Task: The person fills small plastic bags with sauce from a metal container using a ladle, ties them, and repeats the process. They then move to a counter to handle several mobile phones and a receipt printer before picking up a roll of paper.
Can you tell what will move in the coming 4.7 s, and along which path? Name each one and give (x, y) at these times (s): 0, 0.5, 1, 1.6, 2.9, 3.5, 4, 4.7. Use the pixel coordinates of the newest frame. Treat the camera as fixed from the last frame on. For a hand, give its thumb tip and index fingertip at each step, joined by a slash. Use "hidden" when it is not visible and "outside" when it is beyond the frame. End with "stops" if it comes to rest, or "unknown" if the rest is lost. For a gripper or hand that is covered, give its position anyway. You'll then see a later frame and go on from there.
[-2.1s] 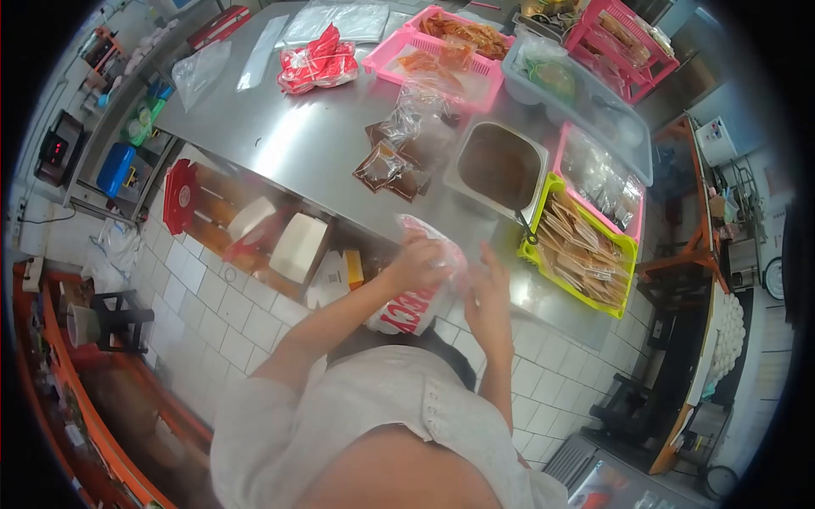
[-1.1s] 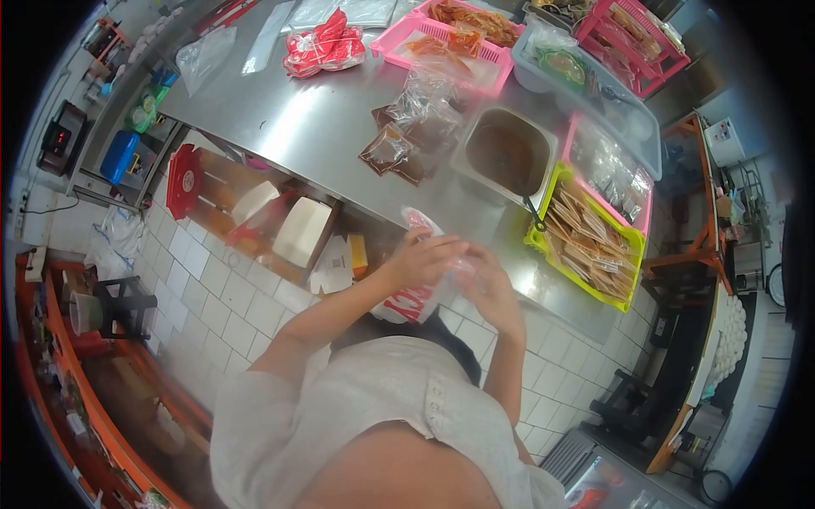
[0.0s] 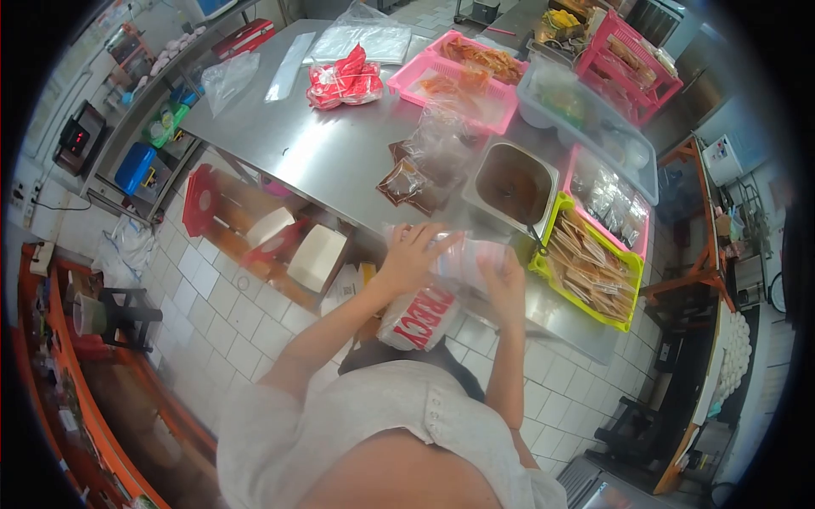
labelled packet of small plastic bags: (427, 248) (359, 156) (344, 143) stops
stack of small clear bags: (474, 262) (469, 227) (444, 250) (429, 257) (449, 267) (470, 293) (466, 277) (432, 229)
small clear plastic bag: hidden hidden hidden hidden (467, 264) (485, 255) (488, 262) (451, 226)
left hand: (436, 269)/(460, 234) (364, 182)/(360, 126) (400, 223)/(459, 231) (431, 229)/(439, 220) (465, 278)/(469, 275) (472, 296)/(471, 284) (482, 289)/(484, 251) (466, 244)/(446, 200)
right hand: (483, 259)/(481, 253) (496, 229)/(488, 228) (458, 244)/(469, 239) (442, 263)/(439, 254) (471, 288)/(477, 275) (490, 279)/(493, 274) (497, 291)/(496, 266) (556, 236)/(557, 228)

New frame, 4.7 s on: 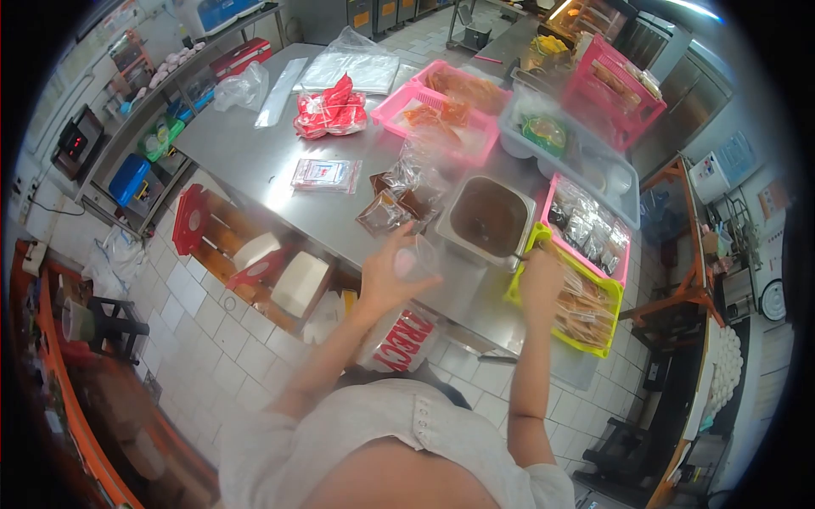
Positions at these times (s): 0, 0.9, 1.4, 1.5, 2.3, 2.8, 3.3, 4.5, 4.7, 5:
stack of small clear bags: (404, 262) (396, 253) (426, 225) (442, 212) (486, 193) (475, 196) (468, 205) (392, 268) (363, 258) (343, 267)
black ladle: (511, 255) (501, 264) (517, 249) (528, 226) (564, 214) (558, 214) (550, 210) (515, 260) stops
small clear plastic bag: (422, 260) (421, 252) (453, 228) (469, 219) (509, 206) (502, 207) (492, 206) (415, 283) (398, 275) (402, 226)
left hand: (436, 278)/(418, 234) (425, 270)/(412, 232) (458, 250)/(444, 213) (474, 240)/(460, 206) (520, 226)/(505, 182) (512, 226)/(496, 178) (501, 228)/(483, 183) (396, 267)/(395, 265) (376, 256)/(373, 256) (340, 250)/(344, 243)
right hand: (530, 267)/(531, 259) (523, 282)/(517, 273) (535, 277)/(529, 268) (553, 265)/(549, 254) (605, 267)/(604, 249) (596, 267)/(594, 251) (574, 256)/(570, 241) (413, 275)/(416, 269) (407, 269)/(410, 266) (406, 216)/(414, 205)

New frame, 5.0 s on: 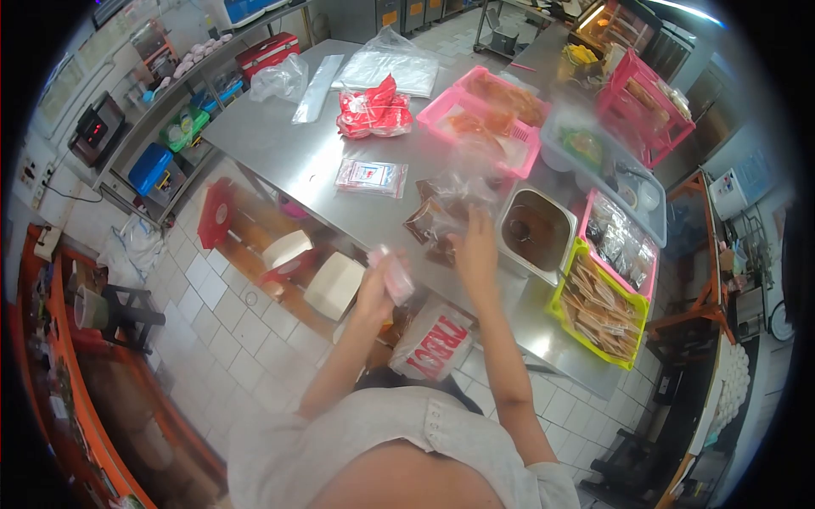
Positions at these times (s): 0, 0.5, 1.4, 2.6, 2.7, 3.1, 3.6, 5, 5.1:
stack of small clear bags: (392, 274) (416, 291) (462, 325) (491, 318) (490, 309) (462, 286) (448, 289) (471, 245) (485, 233)
black ladle: (560, 275) (560, 275) (560, 275) (560, 275) (560, 275) (557, 257) (558, 256) (552, 274) (567, 259)
small clear plastic bag: hidden (444, 272) (474, 307) (510, 307) (513, 303) (481, 283) (469, 288) (493, 247) (508, 236)
left hand: (391, 257)/(393, 249) (415, 277)/(419, 268) (469, 334)/(469, 318) (502, 331)/(515, 295) (505, 325)/(514, 282) (488, 304)/(476, 256) (472, 308)/(461, 267) (500, 269)/(488, 233) (516, 258)/(501, 222)
right hand: (461, 226)/(470, 216) (456, 286)/(459, 282) (473, 328)/(475, 321) (516, 328)/(521, 311) (524, 316)/(532, 304) (578, 270)/(577, 263) (587, 268)/(583, 260) (562, 296)/(559, 285) (579, 289)/(577, 276)

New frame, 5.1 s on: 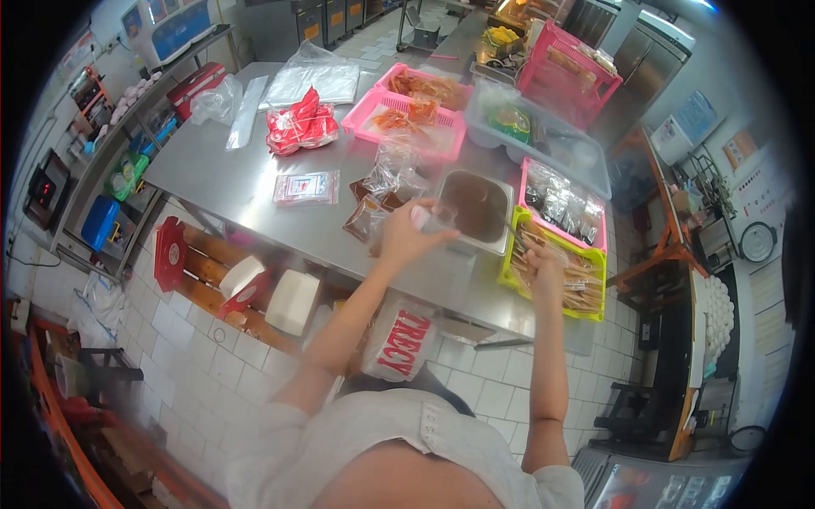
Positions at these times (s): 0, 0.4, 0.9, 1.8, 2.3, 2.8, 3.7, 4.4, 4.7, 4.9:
stack of small clear bags: (419, 218) (464, 188) (464, 185) (455, 191) (442, 220) (414, 253) (350, 280) (365, 279) (402, 287) (401, 286)
black ladle: (508, 228) (542, 185) (538, 199) (535, 196) (504, 239) (474, 243) stops
small clear plastic bag: (442, 216) (486, 196) (488, 194) (481, 199) (467, 219) (435, 266) (397, 228) (404, 234) stops
left hand: (454, 236)/(433, 204) (498, 210)/(476, 176) (501, 208)/(481, 170) (493, 209)/(473, 174) (480, 239)/(459, 196) (434, 247)/(429, 244) (353, 253)/(357, 254) (374, 271)/(373, 265) (418, 285)/(419, 288) (421, 284)/(420, 288)
right hand: (526, 253)/(521, 242) (571, 229)/(569, 216) (578, 242)/(575, 223) (568, 233)/(560, 222) (500, 245)/(515, 218) (445, 254)/(445, 246) (406, 229)/(412, 218) (440, 271)/(438, 263) (438, 284)/(437, 274) (431, 287)/(435, 276)

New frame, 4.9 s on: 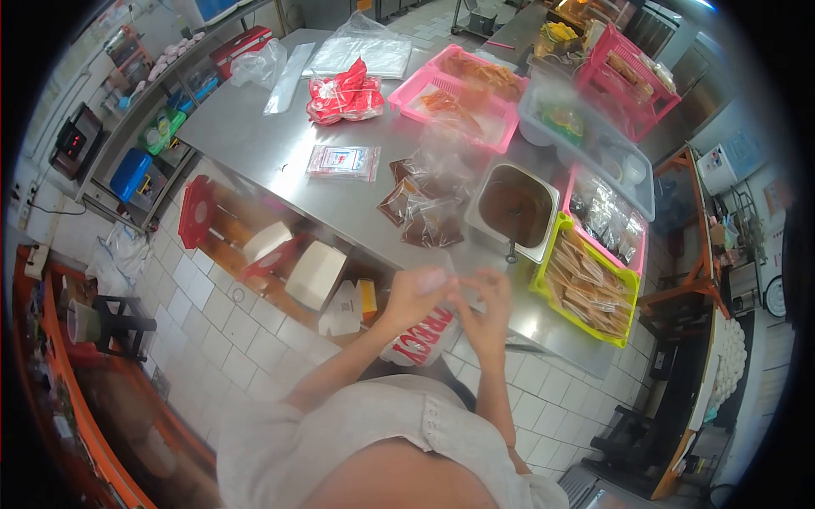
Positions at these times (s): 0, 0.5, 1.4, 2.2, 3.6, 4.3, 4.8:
stack of small clear bags: (430, 280) (454, 307) (451, 301) (415, 266) (413, 254) (426, 240) (493, 190)
black ladle: (512, 244) (512, 244) (512, 244) (547, 218) (531, 248) (523, 258) (579, 204)
small clear plastic bag: (453, 271) (465, 292) (473, 288) (436, 263) (434, 252) (448, 238) (519, 200)
left hand: (451, 282)/(450, 284) (453, 316)/(454, 298) (463, 311)/(471, 267) (448, 284)/(433, 235) (444, 274)/(429, 234) (458, 262)/(444, 221) (529, 222)/(515, 175)
right hand: (462, 288)/(467, 276) (463, 311)/(463, 302) (476, 304)/(481, 286) (575, 229)/(574, 226) (550, 259)/(546, 249) (537, 280)/(531, 275) (606, 260)/(600, 247)

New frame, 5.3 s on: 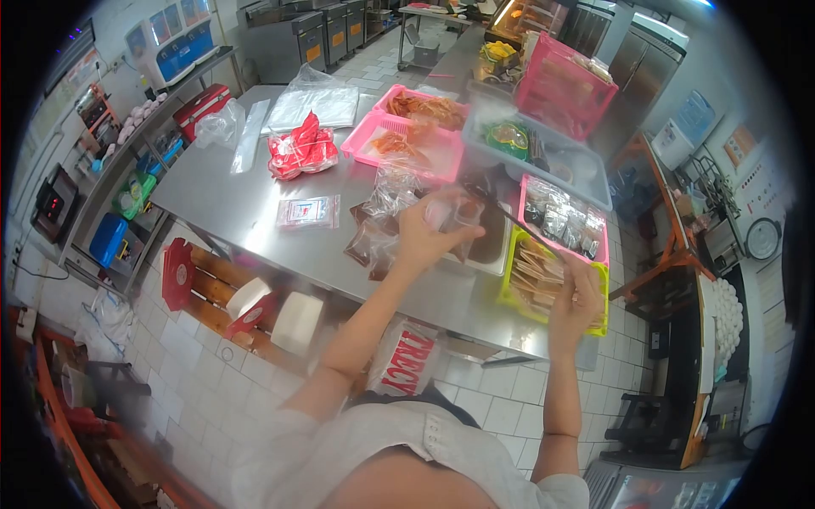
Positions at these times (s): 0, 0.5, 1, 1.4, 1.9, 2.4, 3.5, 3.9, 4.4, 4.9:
stack of small clear bags: (436, 213) (435, 214) (434, 220) (432, 230) (420, 280) (371, 282) (343, 299) (333, 285) (393, 306) (418, 320)
black ladle: (518, 223) (518, 228) (515, 227) (521, 221) (487, 267) stops
small clear plastic bag: (463, 219) (462, 222) (462, 226) (462, 230) (442, 278) (390, 290) (397, 257) stops
small clear plastic bag: hidden hidden hidden hidden hidden hidden (351, 298) (388, 268) (410, 301) (428, 307)
left hand: (479, 231)/(461, 196) (478, 233)/(456, 198) (475, 236)/(454, 198) (475, 247)/(452, 206) (457, 287)/(438, 253) (390, 276)/(386, 279) (346, 288)/(347, 277) (350, 275)/(346, 268) (408, 308)/(407, 309) (420, 322)/(417, 311)
right hand: (569, 276)/(567, 253) (569, 277)/(563, 255) (564, 267)/(558, 255) (552, 262)/(547, 253) (450, 282)/(458, 266) (395, 289)/(399, 283) (350, 294)/(356, 289) (407, 275)/(403, 268) (413, 316)/(414, 301) (426, 314)/(427, 309)

